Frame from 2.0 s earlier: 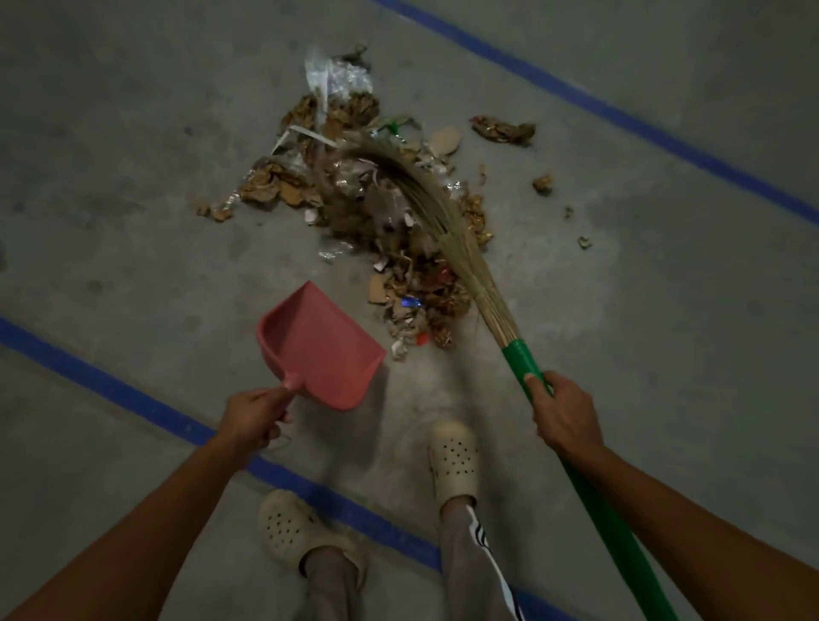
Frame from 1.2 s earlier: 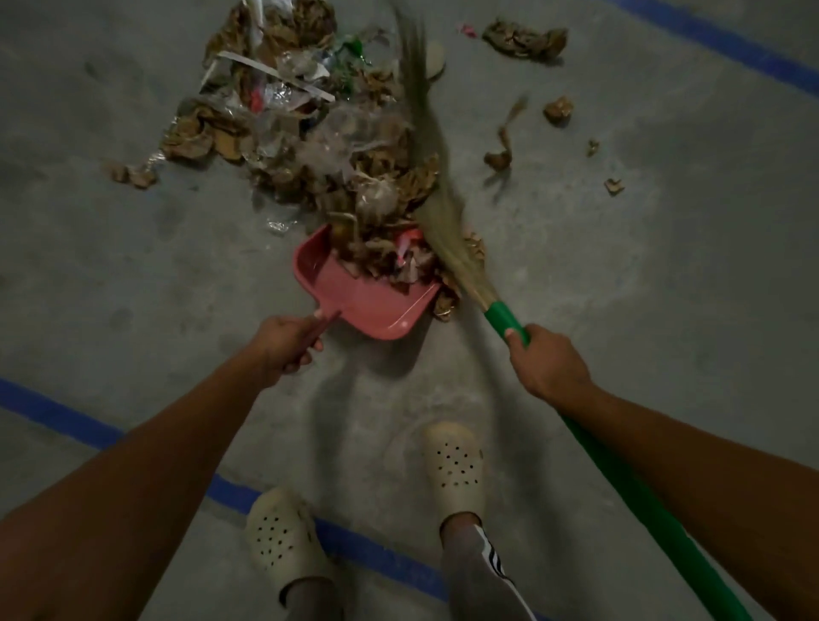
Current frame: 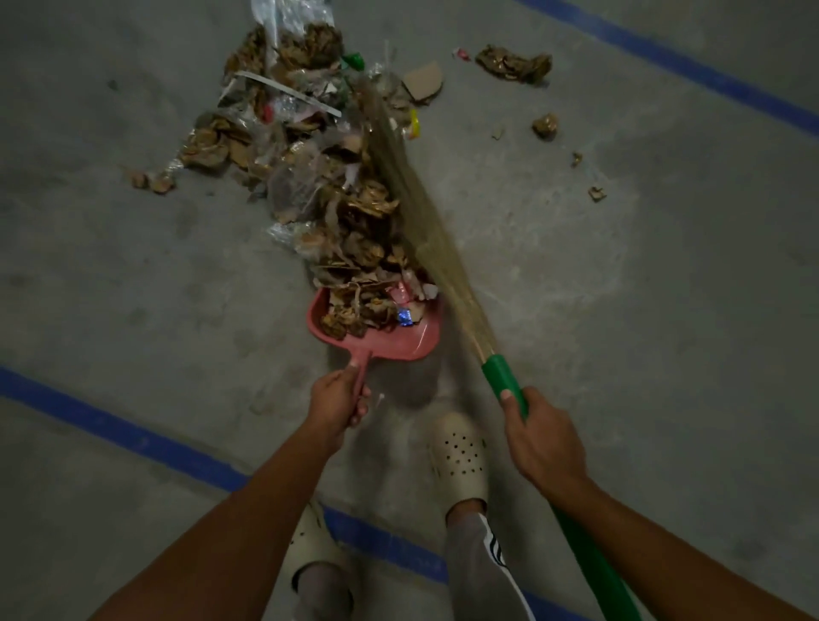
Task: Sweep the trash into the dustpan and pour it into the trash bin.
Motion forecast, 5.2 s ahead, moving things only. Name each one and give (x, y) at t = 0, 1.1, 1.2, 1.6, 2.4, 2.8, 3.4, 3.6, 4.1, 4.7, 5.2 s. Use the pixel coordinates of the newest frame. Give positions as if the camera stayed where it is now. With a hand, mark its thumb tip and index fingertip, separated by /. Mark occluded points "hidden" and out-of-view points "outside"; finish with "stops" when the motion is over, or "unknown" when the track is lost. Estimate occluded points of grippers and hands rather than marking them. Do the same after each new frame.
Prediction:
grass broom with green handle: (493, 362) (418, 320) (431, 327) hidden hidden hidden hidden hidden hidden hidden hidden
pink plastic dustpan: (374, 316) (303, 263) (287, 253) hidden hidden hidden hidden hidden hidden hidden hidden
heap of paper and plastic trash: (326, 186) (231, 159) (208, 139) (155, 99) hidden hidden hidden hidden hidden hidden outside
left hand: (357, 359)/(367, 385) (256, 298)/(270, 335) (232, 300)/(243, 346) unknown
right hand: (508, 390)/(516, 410) (442, 339)/(461, 362) (463, 353)/(485, 382) unknown

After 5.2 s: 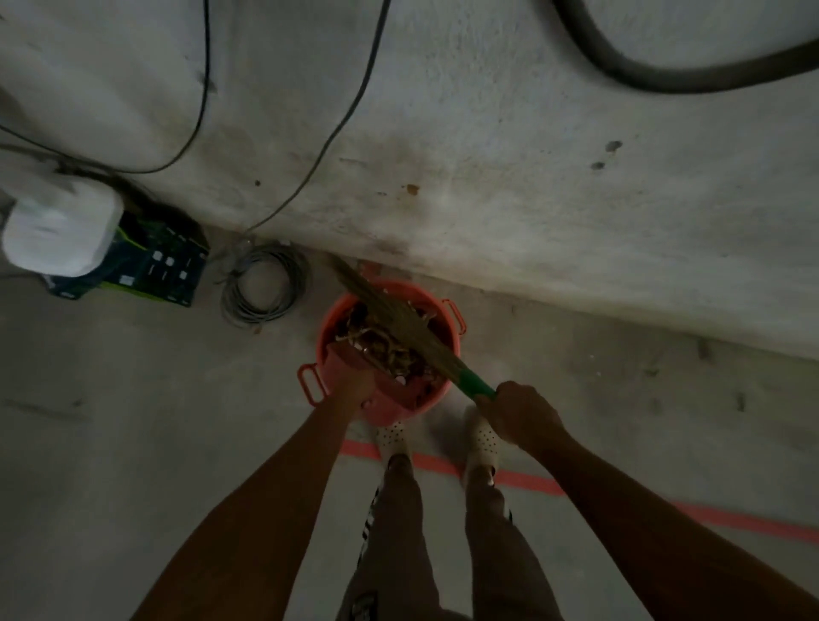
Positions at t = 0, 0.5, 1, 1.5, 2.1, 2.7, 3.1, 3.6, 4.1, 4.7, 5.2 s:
grass broom with green handle: (463, 378) (485, 417) outside outside outside outside outside outside outside outside outside
pink plastic dustpan: (374, 384) (355, 353) (596, 492) outside outside outside outside outside outside outside outside
heap of paper and plastic trash: (388, 343) outside outside outside outside outside outside outside outside outside outside
left hand: (371, 371)/(354, 359) (361, 388)/(349, 371) (529, 578)/(514, 553) outside outside outside outside outside outside outside outside
right hand: (480, 394)/(497, 408) (494, 444)/(507, 468) outside outside outside outside outside outside outside outside outside

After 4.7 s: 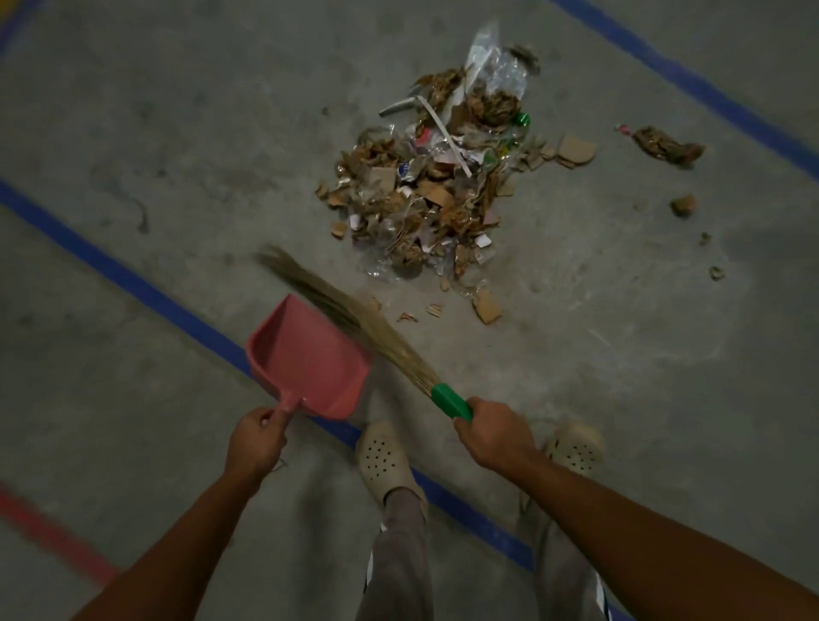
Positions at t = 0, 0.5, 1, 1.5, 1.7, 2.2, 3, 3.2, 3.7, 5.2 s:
grass broom with green handle: (439, 393) (545, 317) (396, 219) (523, 295) (575, 307) (621, 274) (571, 272) (552, 278) (628, 344) hidden
pink plastic dustpan: (307, 359) (312, 291) (295, 224) (350, 236) (383, 242) (419, 260) (489, 241) (511, 230) (568, 259) hidden
heap of paper and plastic trash: (429, 179) (433, 153) (453, 158) (506, 168) (530, 169) (519, 184) (508, 192) (509, 186) (557, 214) hidden
left hand: (293, 398)/(287, 429) (293, 322)/(278, 363) (281, 248)/(271, 280) (331, 254)/(313, 289) (359, 256)/(336, 288) (373, 271)/(362, 291) (468, 256)/(454, 280) (499, 248)/(481, 280) (547, 290)/(505, 332) unknown
right hand: (457, 413)/(469, 415) (554, 354)/(563, 359) (406, 235)/(419, 244) (530, 314)/(538, 326) (586, 333)/(590, 336) (620, 280)/(613, 308) (572, 281)/(567, 304) (558, 289)/(558, 309) (636, 365)/(626, 398) unknown

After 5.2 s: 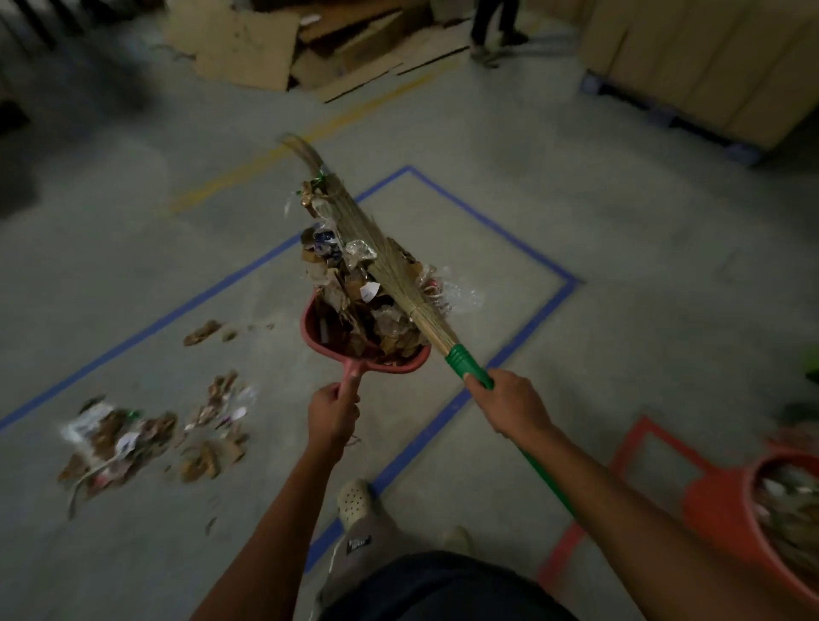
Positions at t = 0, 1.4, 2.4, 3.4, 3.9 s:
grass broom with green handle: (457, 355) outside outside outside outside
pink plastic dustpan: (367, 320) outside outside outside outside
heap of paper and plastic trash: (365, 288) outside (779, 509) (805, 523) (803, 531)
left hand: (358, 367)/(362, 403) outside (805, 473)/(790, 463) outside outside
right hand: (467, 375)/(482, 399) outside outside outside outside

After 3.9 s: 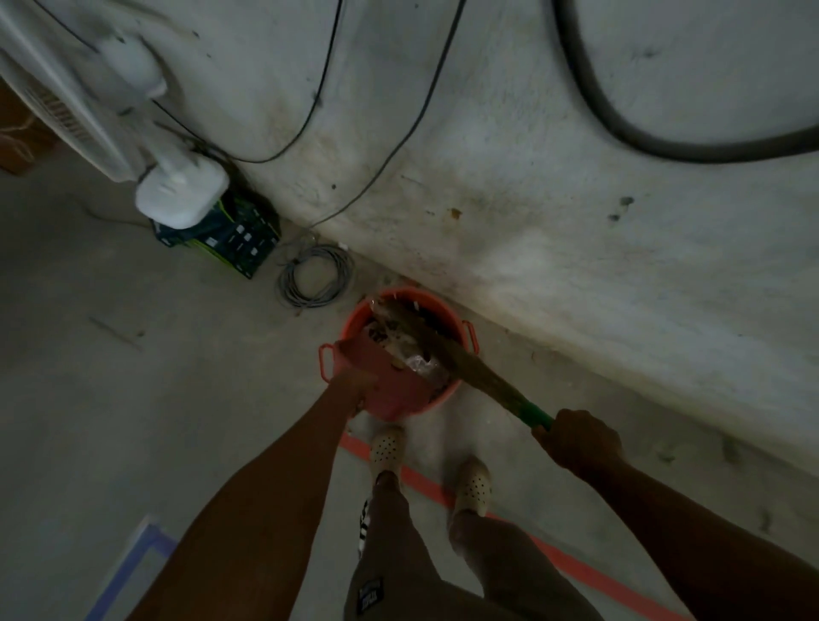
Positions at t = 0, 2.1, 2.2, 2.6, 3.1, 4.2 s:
grass broom with green handle: (525, 410) (420, 479) (413, 503) (330, 481) (233, 404) (320, 544)
pink plastic dustpan: (384, 378) hidden (277, 381) (202, 346) (189, 317) (279, 393)
right hand: (538, 422)/(558, 436) (420, 502)/(430, 536) (409, 526)/(421, 559) (306, 527)/(328, 535) (212, 427)/(228, 435) (304, 555)/(301, 566)

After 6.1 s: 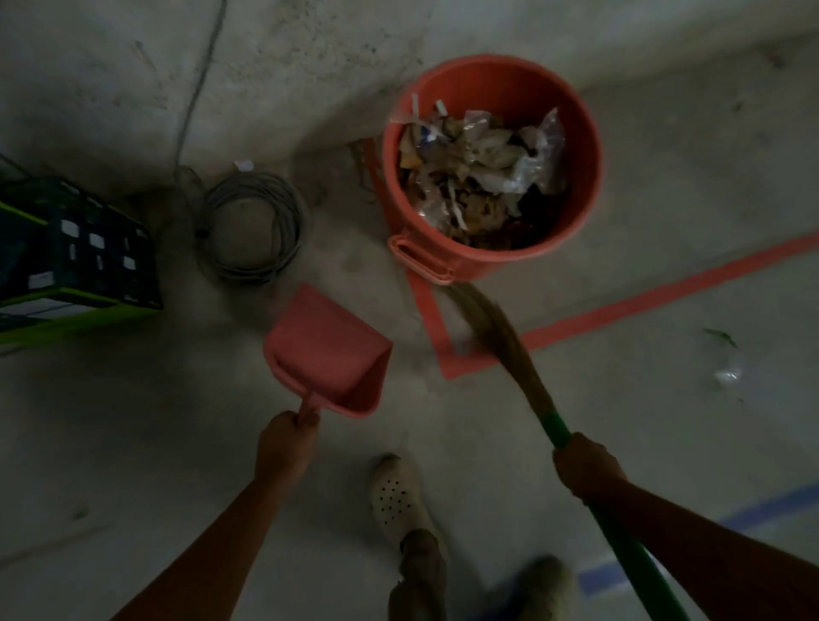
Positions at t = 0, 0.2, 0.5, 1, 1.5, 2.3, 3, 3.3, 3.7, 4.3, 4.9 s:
grass broom with green handle: (552, 421) (664, 471) outside (724, 379) (318, 306) (354, 208) (636, 348) outside hidden hidden hidden
pink plastic dustpan: (328, 352) (389, 365) (474, 397) (381, 386) (221, 331) (217, 242) (281, 251) (199, 225) hidden hidden outside
left hand: (316, 407)/(307, 441) (370, 422)/(362, 453) (451, 452)/(441, 500) (367, 443)/(364, 499) (197, 371)/(184, 427) (184, 297)/(162, 331) (234, 296)/(196, 339) (159, 266)/(98, 309) unknown
right hand: (558, 451)/(569, 457) (669, 501)/(678, 520) outside (727, 443)/(717, 438) (310, 331)/(307, 347) (327, 244)/(333, 257) (689, 423)/(682, 445) outside unknown

